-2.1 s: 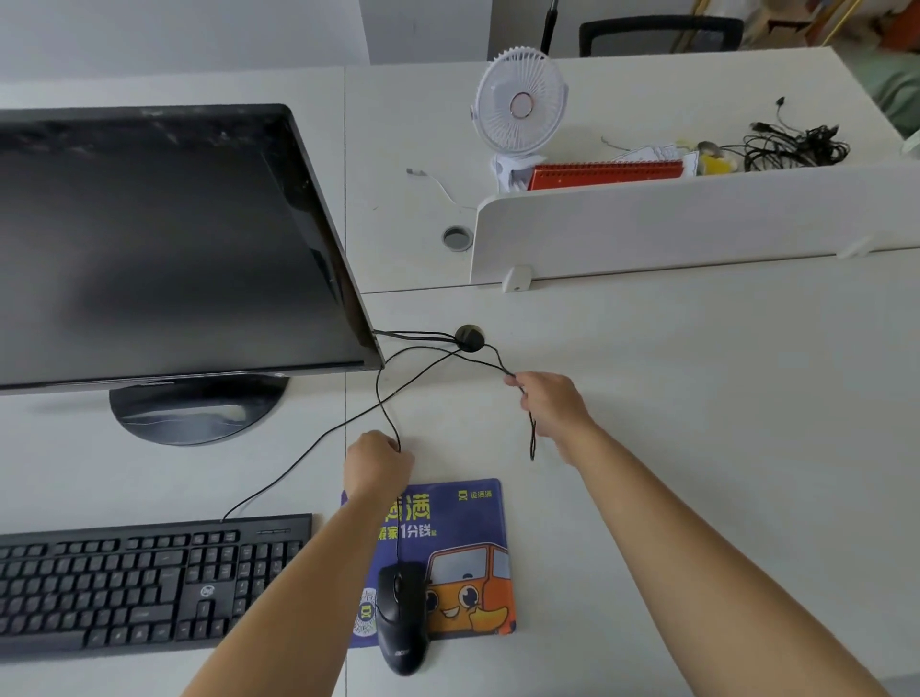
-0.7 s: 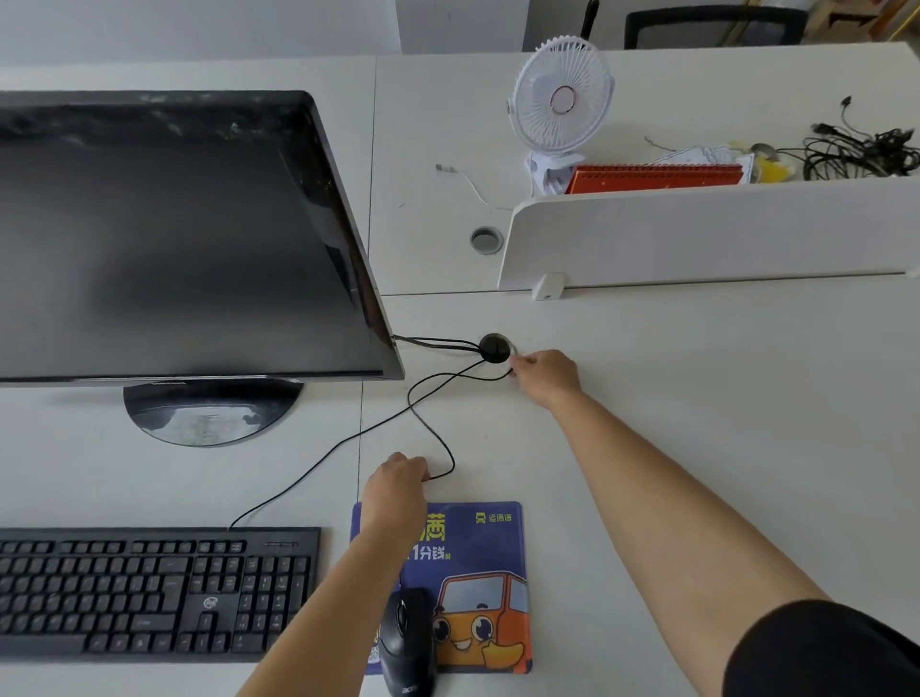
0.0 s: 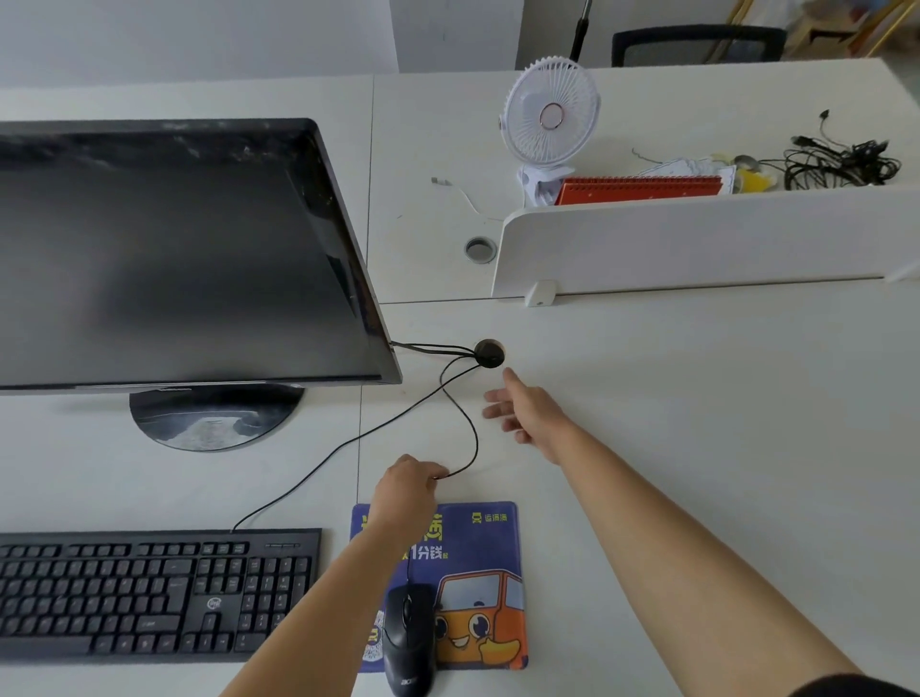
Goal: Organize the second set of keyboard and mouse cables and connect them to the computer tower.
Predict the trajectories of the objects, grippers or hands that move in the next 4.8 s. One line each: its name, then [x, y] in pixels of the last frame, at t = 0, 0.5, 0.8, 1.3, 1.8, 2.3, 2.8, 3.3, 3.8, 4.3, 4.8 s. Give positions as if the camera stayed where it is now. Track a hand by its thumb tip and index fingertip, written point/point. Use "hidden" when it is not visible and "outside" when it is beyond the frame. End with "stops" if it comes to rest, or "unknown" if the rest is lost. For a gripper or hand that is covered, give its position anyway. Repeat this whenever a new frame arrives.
black computer mouse: [410, 638] [423, 619] [431, 580] stops
black mouse USB cable: [463, 412] [482, 416] [472, 430] [458, 443] stops
left hand: [424, 472]/[442, 465] [445, 455]/[449, 453] [423, 453]/[425, 430] [354, 513]/[357, 496] [358, 513]/[361, 486] [315, 631]/[332, 499] [352, 631]/[365, 515] [301, 646]/[315, 592] outside outside outside
right hand: [506, 370]/[485, 403] [510, 367]/[517, 358] [517, 430]/[518, 421] [443, 454]/[455, 477] [496, 471]/[505, 463] [476, 540]/[522, 496] [485, 544]/[528, 519] [505, 598]/[508, 552] outside outside outside

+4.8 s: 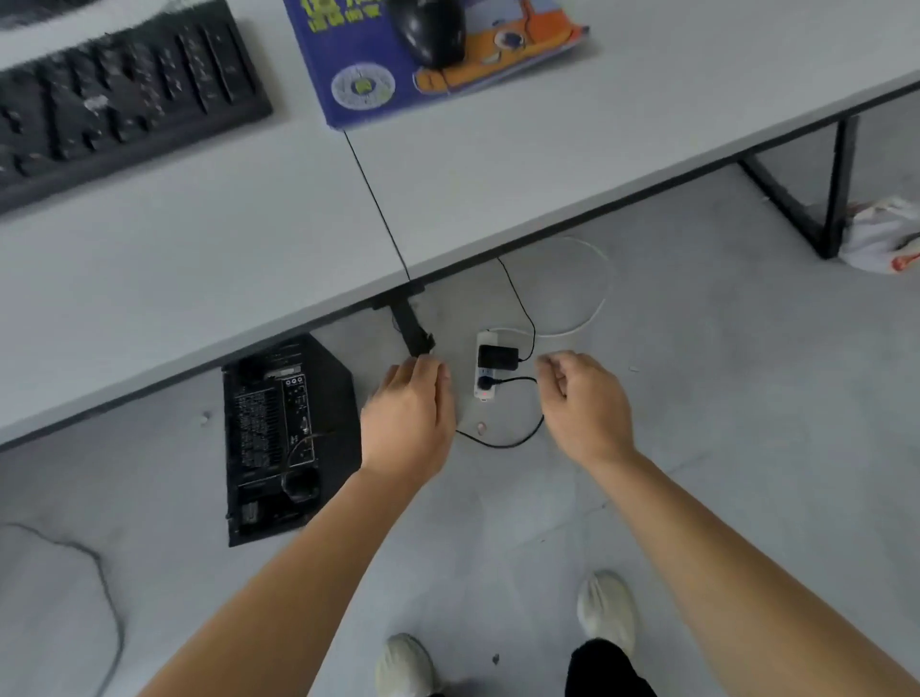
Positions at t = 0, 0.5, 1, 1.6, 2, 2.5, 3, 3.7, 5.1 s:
black mouse USB cable: outside outside outside outside outside outside outside [404, 268] [467, 268]
black keyboard USB cable: outside outside outside outside outside outside outside [429, 217] [475, 256]
left hand: [439, 372]/[436, 383] [434, 338]/[434, 348] [439, 360]/[439, 370] [426, 304]/[415, 303] [434, 294]/[415, 289] [431, 312]/[421, 294] [455, 329]/[451, 312] [452, 323]/[451, 303] [446, 300]/[451, 290]
right hand: [544, 362]/[542, 369] [494, 334]/[489, 333] [489, 355]/[484, 355] [473, 315]/[468, 319] [477, 324]/[475, 328] [479, 313]/[476, 315] [474, 289]/[471, 289] [454, 246]/[461, 248] [473, 297]/[475, 300]

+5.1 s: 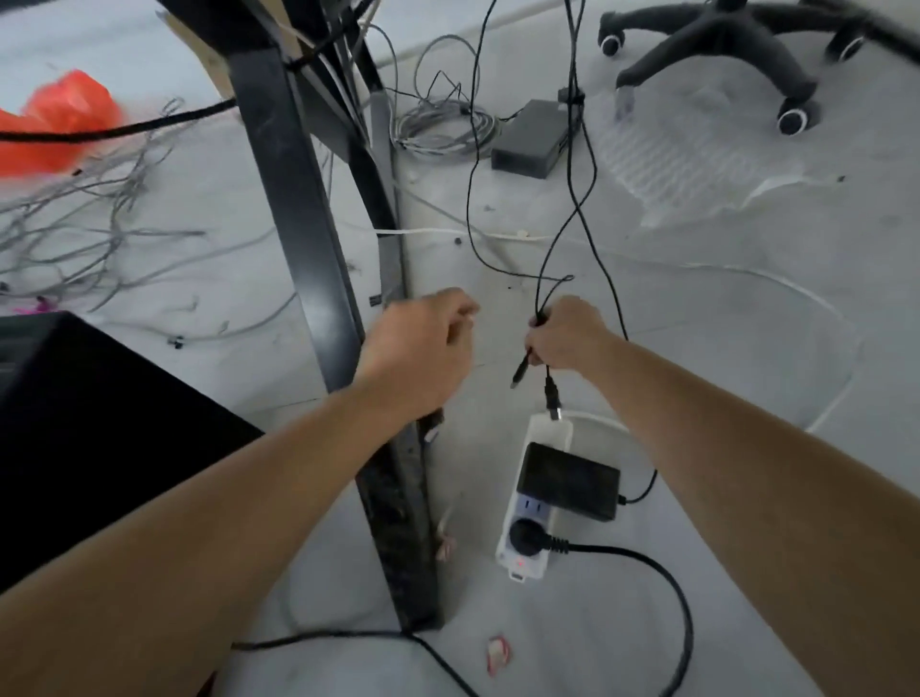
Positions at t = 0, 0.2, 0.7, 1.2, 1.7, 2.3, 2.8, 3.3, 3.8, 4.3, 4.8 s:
black mouse USB cable: [529, 276] [502, 256] [385, 301] [446, 301] [346, 281] [179, 340] outside hidden outside outside outside
black keyboard USB cable: [551, 251] [476, 244] [406, 250] [486, 265] [438, 238] [238, 314] outside outside outside outside outside
black computer tower: [93, 446] [93, 446] [93, 446] [93, 446] [93, 446] [93, 446] [93, 446] [93, 446] [26, 580] [14, 589] [14, 600]
left hand: [454, 317]/[476, 298] [309, 302]/[348, 278] [277, 385]/[284, 361] [313, 397]/[318, 382] [335, 393]/[294, 346] [259, 385]/[272, 411] outside/[45, 339] outside outside outside outside
right hand: [534, 339]/[535, 346] [491, 269]/[483, 279] [418, 288]/[423, 309] [503, 307]/[505, 311] [410, 280]/[410, 289] [417, 291]/[417, 317] [315, 309]/[293, 343] outside/[7, 373] [43, 399]/[6, 446] [23, 376]/outside [10, 309]/[49, 341]

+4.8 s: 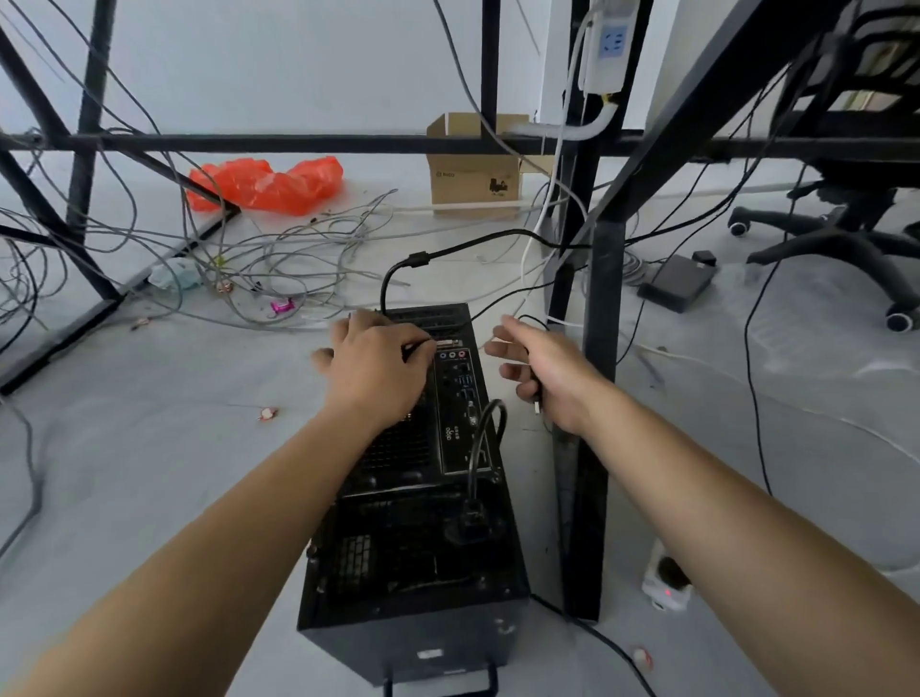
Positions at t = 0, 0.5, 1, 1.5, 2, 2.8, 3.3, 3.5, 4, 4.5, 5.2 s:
black mouse USB cable: [529, 320] [563, 327] [565, 320] [560, 317] [544, 289] [530, 295] [503, 299] [506, 304] [506, 308] [504, 324] [513, 340]
black keyboard USB cable: [496, 300] [505, 318] [524, 323] [516, 308] [506, 296] [515, 316] [490, 320] [494, 323] [494, 315] [507, 304] [521, 294]
left hand: [436, 340]/[435, 340] [501, 326]/[497, 312] [515, 334]/[506, 319] [487, 308]/[488, 311] [452, 314]/[457, 339] [395, 340]/[379, 328] [377, 340]/[372, 334] [369, 343]/[369, 336] [355, 350]/[365, 346] [356, 359]/[367, 358] [358, 349]/[358, 352]
right hand: [502, 319]/[490, 338] [522, 322]/[516, 333] [527, 311]/[517, 330] [521, 300]/[516, 313] [497, 305]/[492, 303] [490, 349]/[490, 348] [467, 356]/[473, 353] [468, 361]/[474, 358] [468, 360]/[475, 358] [469, 372]/[474, 358] [479, 378]/[496, 388]

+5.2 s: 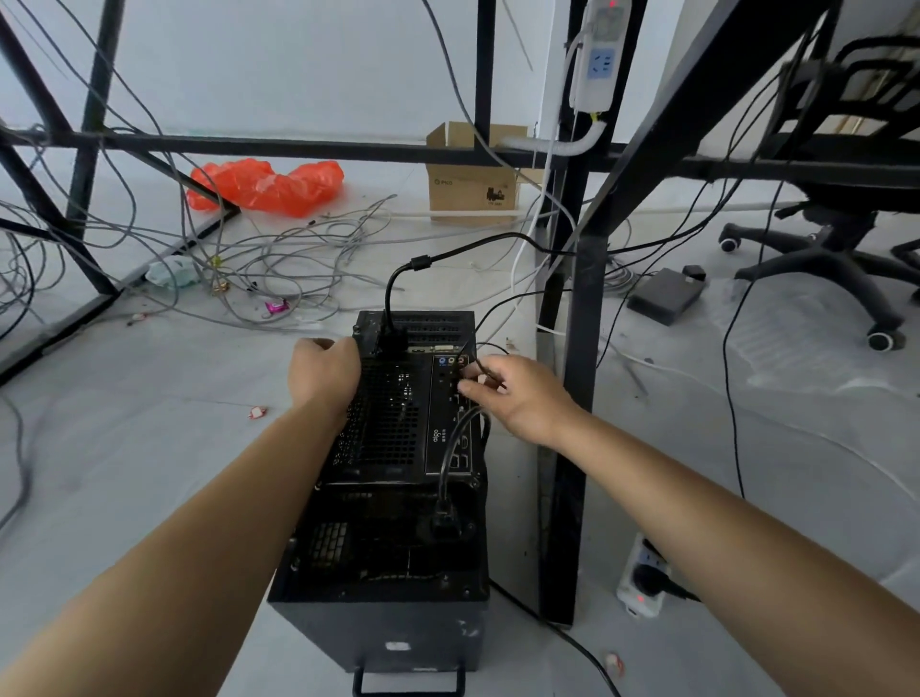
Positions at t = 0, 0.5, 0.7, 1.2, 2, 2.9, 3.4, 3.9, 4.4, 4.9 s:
black mouse USB cable: [492, 346] [559, 398] [548, 387] [528, 328] [514, 314] [516, 329] [525, 342] [508, 336] [494, 320] [486, 308]
left hand: [342, 350]/[342, 353] [354, 341]/[348, 340] [361, 338]/[349, 329] [474, 348]/[474, 338] [489, 345]/[496, 356] [403, 330]/[398, 368] [397, 331]/[393, 365] [399, 332]/[393, 367] [391, 328]/[390, 362] [389, 327]/[391, 362]
right hand: [457, 382]/[474, 392] [532, 353]/[512, 383] [534, 349]/[519, 389] [532, 319]/[518, 323] [511, 301]/[509, 315] [503, 348]/[495, 332] [509, 340]/[504, 344] [524, 375]/[521, 357] [480, 366]/[483, 351] [459, 374]/[456, 355]

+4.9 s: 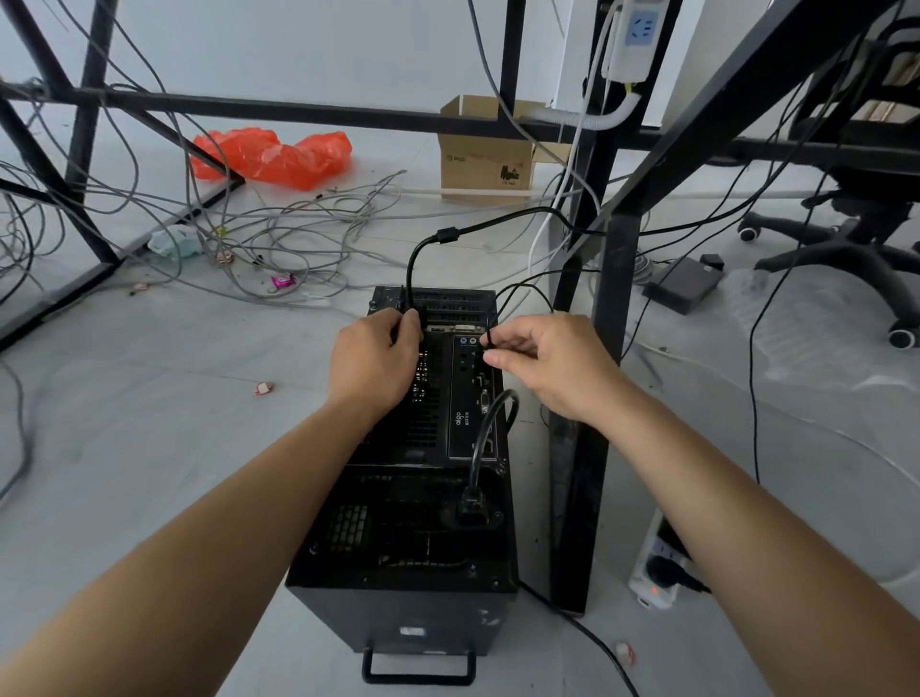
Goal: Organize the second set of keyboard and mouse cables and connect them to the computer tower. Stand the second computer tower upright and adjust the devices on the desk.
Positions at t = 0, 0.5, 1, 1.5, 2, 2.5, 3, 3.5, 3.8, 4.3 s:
left hand: [409, 305]/[410, 342] [410, 305]/[414, 339] [408, 306]/[415, 341] [405, 306]/[414, 336] [406, 307]/[414, 338] [402, 303]/[417, 335] [313, 359]/[328, 375] [427, 294]/[415, 299] [433, 296]/[424, 294] [364, 307]/[368, 308]
right hand: [483, 356]/[480, 336] [482, 360]/[477, 346] [481, 365]/[477, 348] [482, 370]/[486, 345] [477, 340]/[487, 366] [483, 373]/[487, 361] [517, 404]/[506, 413] [519, 407]/[507, 419] [513, 412]/[503, 424] [459, 659]/[458, 670]

